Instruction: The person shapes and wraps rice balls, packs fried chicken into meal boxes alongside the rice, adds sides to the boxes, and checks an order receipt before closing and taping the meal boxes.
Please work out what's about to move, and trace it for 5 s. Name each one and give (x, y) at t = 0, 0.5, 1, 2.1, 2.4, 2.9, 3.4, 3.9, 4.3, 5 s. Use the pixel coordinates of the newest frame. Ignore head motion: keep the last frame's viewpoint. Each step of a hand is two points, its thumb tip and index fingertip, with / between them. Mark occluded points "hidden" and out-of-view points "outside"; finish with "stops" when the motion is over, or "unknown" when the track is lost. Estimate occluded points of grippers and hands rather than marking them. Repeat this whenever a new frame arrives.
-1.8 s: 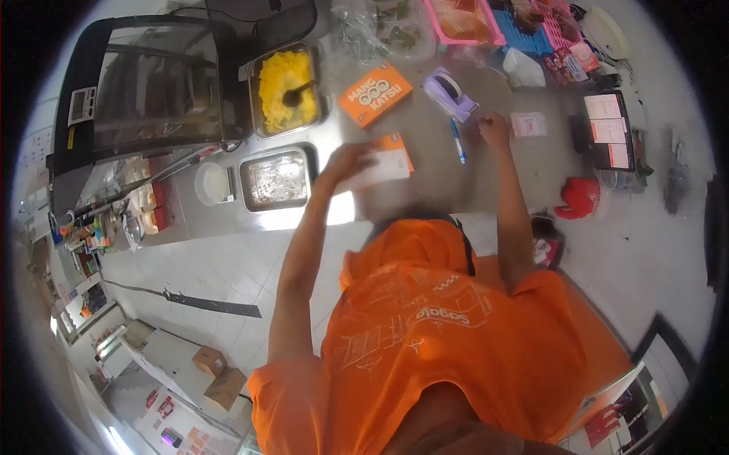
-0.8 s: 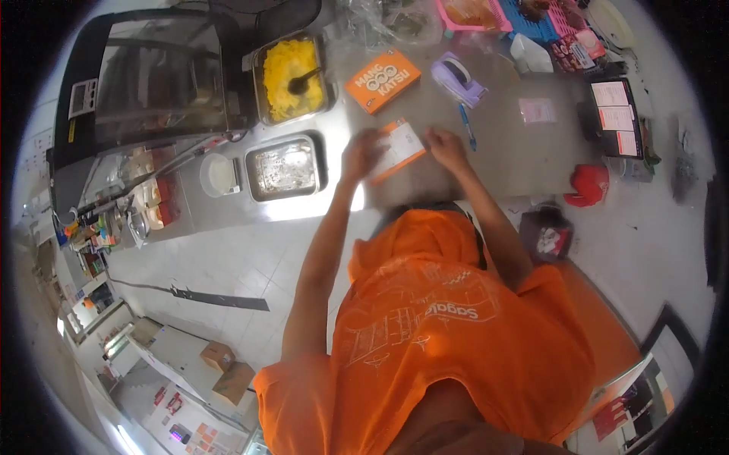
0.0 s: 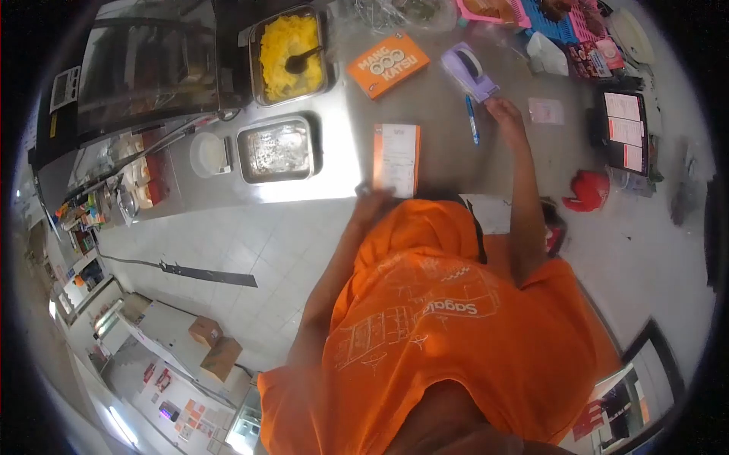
left hand: (392, 188)/(373, 183) (393, 189)/(382, 183) (385, 196)/(377, 187) (388, 197)/(378, 187) (397, 195)/(365, 176) (418, 192)/(383, 161) (417, 187)/(381, 156) (418, 177)/(375, 145) (417, 176)/(369, 145) (416, 176)/(367, 143)
right hand: (493, 101)/(489, 102) (472, 152)/(476, 153) (411, 208)/(411, 212) (390, 204)/(390, 209) (395, 204)/(393, 207) (395, 205)/(397, 197) (398, 198)/(399, 195) (397, 199)/(399, 195) (398, 198)/(400, 197) (401, 194)/(401, 194)

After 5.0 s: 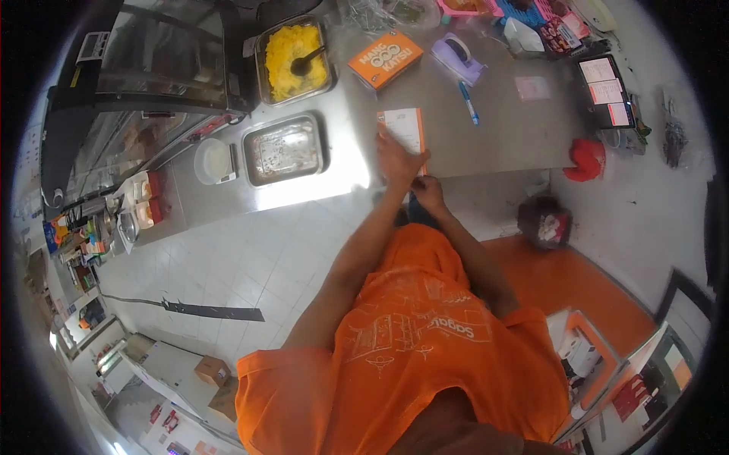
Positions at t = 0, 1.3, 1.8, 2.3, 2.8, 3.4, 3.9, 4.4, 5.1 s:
white paper order receipt: (403, 132) (458, 92) (466, 98) (473, 103) (458, 108) (490, 104) (512, 83) (515, 71) (509, 83)
orange Mang Katsu meal box: (402, 142) (451, 100) (459, 103) (463, 113) (448, 118) (478, 106) (498, 87) (499, 75) (495, 88)
orange Mang Katsu meal box: (385, 58) (385, 58) (385, 58) (385, 58) (385, 58) (385, 58) (390, 61) (386, 66) (411, 97)
left hand: (426, 153)/(376, 125) (485, 138)/(412, 64) (492, 146)/(425, 63) (485, 164)/(432, 63) (472, 167)/(413, 64) (465, 89)/(452, 54) (405, 55)/(388, 38) (399, 81)/(378, 49) (421, 135)/(416, 107)
right hand: (412, 182)/(411, 183) (445, 154)/(448, 149) (457, 151)/(464, 154) (468, 164)/(480, 166) (489, 167)/(468, 126) (498, 139)/(492, 100) (520, 113)/(508, 83) (523, 99)/(509, 70) (520, 116)/(500, 79)

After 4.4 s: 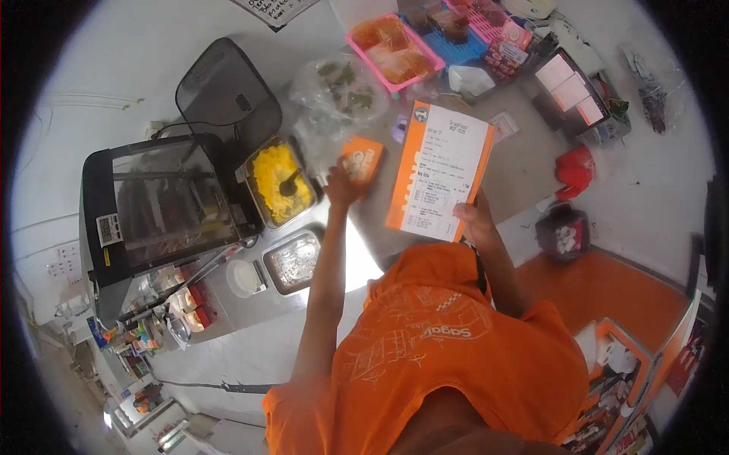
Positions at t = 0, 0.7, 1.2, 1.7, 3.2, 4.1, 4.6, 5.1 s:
white paper order receipt: (445, 174) (437, 201) (419, 232) (407, 252) (392, 265) (389, 262) (399, 237) (402, 202)
orange Mang Katsu meal box: (440, 173) (433, 200) (413, 230) (403, 251) (386, 268) (384, 265) (396, 238) (400, 203)
orange Mang Katsu meal box: (360, 162) (387, 189) (379, 201) (357, 237) hidden (371, 312) (379, 297) hidden
left hand: (371, 182)/(343, 158) (401, 231)/(390, 206) (386, 247)/(381, 225) (348, 292)/(364, 244) (346, 294)/(364, 265) (345, 272)/(368, 262) (368, 259)/(379, 249) (391, 228)/(391, 220)
right hand: (455, 209)/(444, 169) (450, 234)/(435, 189) (440, 260)/(425, 208) (432, 278)/(417, 221) (433, 262)/(408, 229) (434, 224)/(407, 204) (434, 213)/(409, 201) (415, 200)/(420, 179)

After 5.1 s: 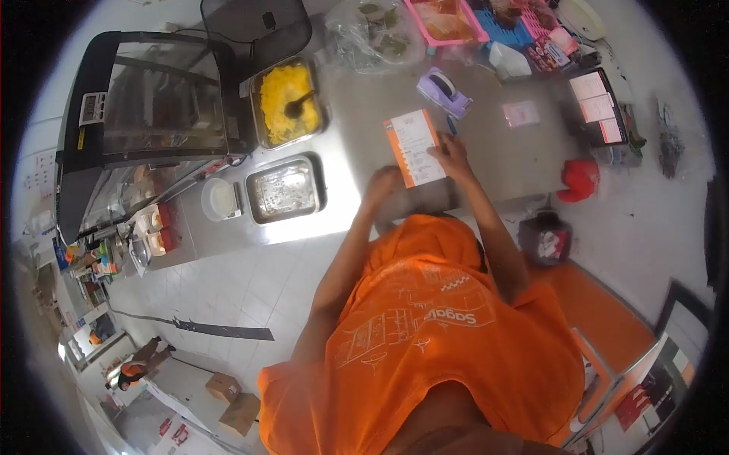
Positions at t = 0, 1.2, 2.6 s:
white paper order receipt: (418, 147) (503, 159) hidden
orange Mang Katsu meal box: (415, 148) (497, 158) hidden
left hand: (398, 170)/(397, 165) (350, 205)/(352, 203) (179, 293)/(180, 292)
right hand: (429, 150)/(437, 133) (410, 114)/(411, 111) (152, 256)/(152, 251)

